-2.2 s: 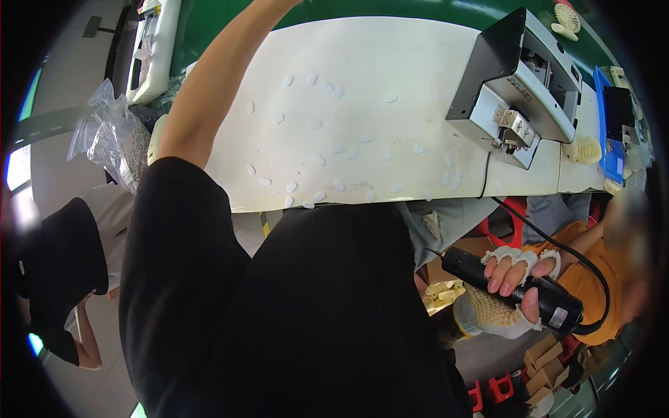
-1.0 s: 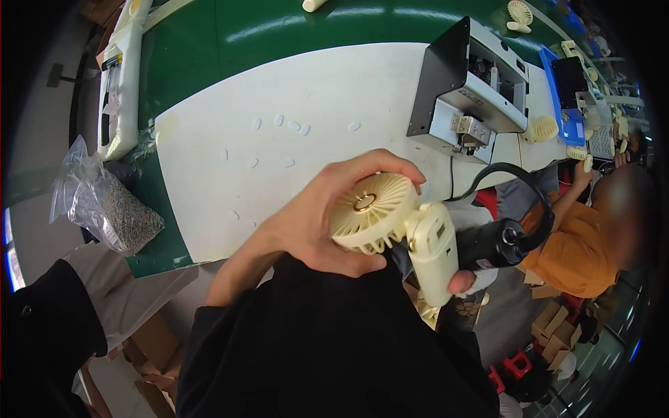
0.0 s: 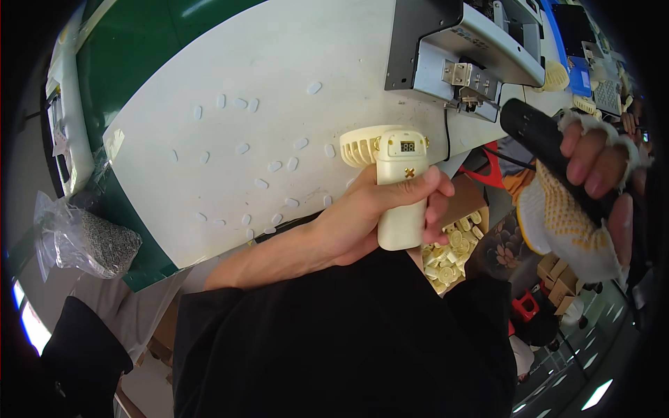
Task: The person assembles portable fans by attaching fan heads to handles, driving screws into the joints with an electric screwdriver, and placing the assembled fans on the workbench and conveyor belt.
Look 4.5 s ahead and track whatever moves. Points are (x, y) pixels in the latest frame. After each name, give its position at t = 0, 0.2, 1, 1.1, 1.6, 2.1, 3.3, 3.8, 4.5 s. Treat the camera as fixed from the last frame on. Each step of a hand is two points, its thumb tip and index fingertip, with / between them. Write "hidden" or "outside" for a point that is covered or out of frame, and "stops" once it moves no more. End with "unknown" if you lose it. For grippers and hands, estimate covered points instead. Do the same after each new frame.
black electric screwdriver: (559, 155) (548, 135) (534, 233) (529, 228) (515, 220) (559, 242) (520, 233) (522, 222) (510, 287)
cream portable fan: (395, 172) (393, 173) (406, 172) (406, 171) (406, 168) (407, 177) (404, 177) (406, 170) (348, 180)
left hand: (436, 159)/(443, 194) (443, 191)/(433, 205) (457, 205)/(452, 207) (455, 205)/(455, 206) (454, 213)/(444, 212) (454, 210)/(442, 216) (449, 212)/(432, 219) (453, 209)/(443, 211) (371, 240)/(398, 204)
right hand: (623, 215)/(631, 182) (612, 168)/(620, 126) (577, 400)/(571, 361) (583, 397)/(575, 359) (586, 394)/(577, 350) (601, 376)/(618, 322) (557, 362)/(612, 288) (579, 331)/(618, 255) (520, 301)/(542, 264)

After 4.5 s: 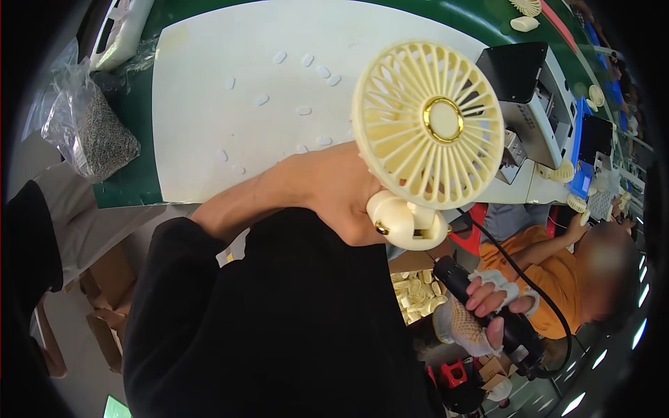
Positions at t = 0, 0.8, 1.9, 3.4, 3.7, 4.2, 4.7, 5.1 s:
black electric screwdriver: (491, 317) (448, 223) (517, 160) stops
cream portable fan: (420, 172) (529, 17) stops
cream portable fan: hidden hidden hidden (407, 297) (460, 257) (382, 154) (238, 27) (207, 76)
left hand: (397, 237)/(435, 213) outside (402, 173)/(457, 160) (418, 200)/(448, 185) (432, 300)/(444, 241) (327, 5)/outside (205, 49)/(189, 25) (178, 93)/(150, 74)
right hand: (498, 330)/(519, 305) (442, 235)/(470, 220) (402, 268)/(399, 280) (409, 287)/(408, 297) (420, 258)/(437, 251) (448, 280)/(452, 282) (410, 293)/(413, 305) (435, 303)/(437, 312)

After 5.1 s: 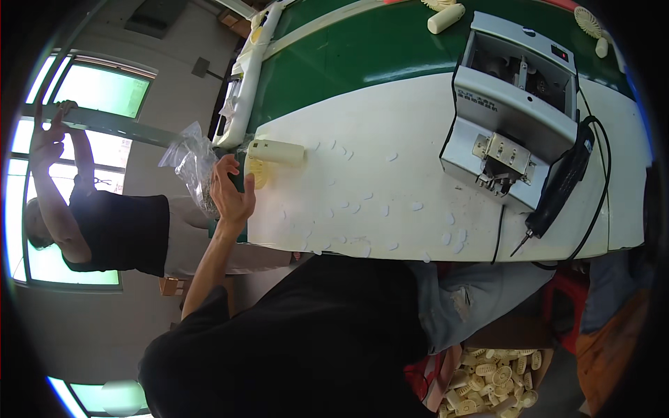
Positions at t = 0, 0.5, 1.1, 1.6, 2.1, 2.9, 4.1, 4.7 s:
cream portable fan: hidden (365, 221) (282, 172) (280, 153) (276, 156) (268, 152) (253, 167) (253, 167)
cream portable fan: hidden hidden hidden hidden hidden hidden (354, 176) (295, 134)
left hand: (257, 171)/(240, 158) (330, 225)/(326, 183) (292, 198)/(261, 175) (285, 169)/(266, 140) (278, 165)/(272, 116) (266, 162)/(257, 145) (320, 196)/(319, 155) (296, 160)/(275, 154)
right hand: (512, 413)/outside (388, 256)/(414, 239) (310, 210)/(308, 176) (523, 374)/(536, 372) (488, 406)/outside (478, 380)/(468, 397) (455, 338)/(504, 344) (478, 373)/(473, 390)

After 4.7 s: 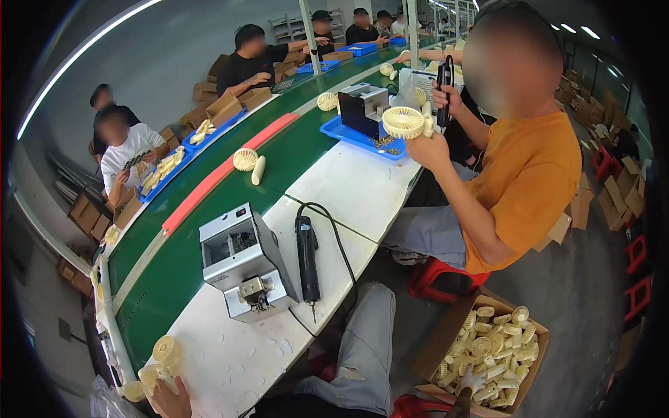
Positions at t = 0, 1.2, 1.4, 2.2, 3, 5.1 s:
cream portable fan: hidden hidden hidden (333, 413) (305, 379) (149, 409)
left hand: (178, 378)/(163, 382) (211, 375)/(206, 383) (211, 366)/(208, 371) outside/(325, 408) (307, 412)/(293, 397) (165, 416)/(155, 417)
right hand: (471, 369)/(487, 373) (488, 370)/(491, 378) (511, 376)/(511, 380) (352, 378)/(339, 367) (462, 365)/(472, 370) (473, 242)/(468, 248)

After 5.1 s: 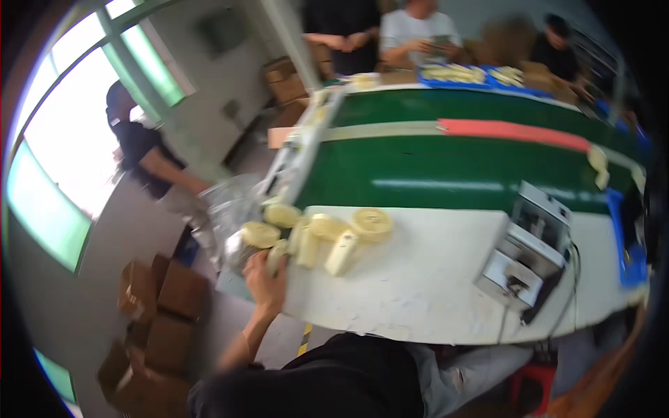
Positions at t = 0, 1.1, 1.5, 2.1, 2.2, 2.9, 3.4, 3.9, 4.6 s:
cream portable fan: hidden (448, 357) (364, 262) (373, 263) (371, 258) (377, 262) (364, 255) (360, 262) (360, 262)
cream portable fan: hidden hidden hidden hidden hidden hidden hidden (473, 286) (435, 338)
left hand: (275, 260)/(263, 253) (415, 358)/(433, 330) (337, 283)/(352, 271) (376, 285)/(366, 275) (366, 280)/(361, 272) (386, 276)/(387, 243) (370, 263)/(377, 233) (412, 302)/(423, 301) (396, 386)/(415, 379)
right hand: (582, 384)/(576, 382) (509, 376)/(508, 354) outside (481, 416)/outside outside outside outside (453, 338)/(476, 335) (507, 353)/(474, 303)

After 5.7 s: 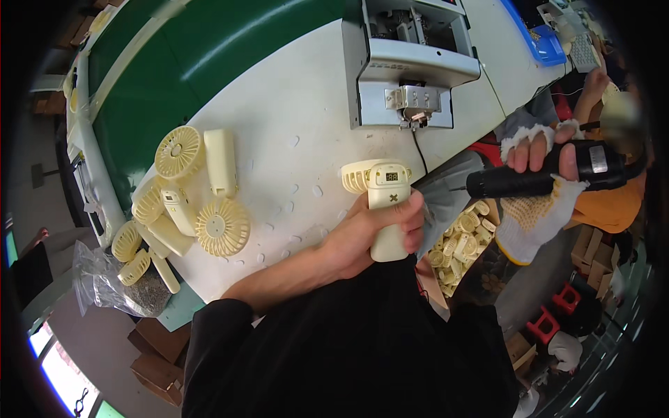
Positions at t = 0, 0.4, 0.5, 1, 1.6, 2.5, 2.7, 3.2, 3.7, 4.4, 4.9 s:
black electric screwdriver: (549, 176) (535, 180) (539, 190) (518, 150) (522, 180) (492, 208) (474, 221) (443, 222) (469, 225) (435, 143) (473, 212)
cream portable fan: (385, 196) (376, 204) (379, 202) (381, 203) (377, 206) (390, 199) (393, 199) (396, 200) (395, 199) (371, 200) (376, 200)
left hand: (421, 195)/(417, 214) (418, 199)/(404, 222) (421, 197)/(406, 220) (424, 204)/(407, 222) (419, 200)/(403, 222) (436, 213)/(423, 224) (436, 219)/(425, 227) (434, 224)/(435, 219) (432, 221)/(435, 222) (417, 213)/(398, 229) (419, 213)/(401, 228)
right hand: (562, 153)/(553, 126) (612, 204)/(599, 159) (609, 250)/(612, 196) (576, 155)/(561, 132) (602, 188)/(590, 161) (595, 265)/(608, 203) (564, 296)/(578, 228) (544, 317)/(508, 272) (551, 300)/(527, 286) (540, 161)/(527, 85) (562, 317)/(570, 251)

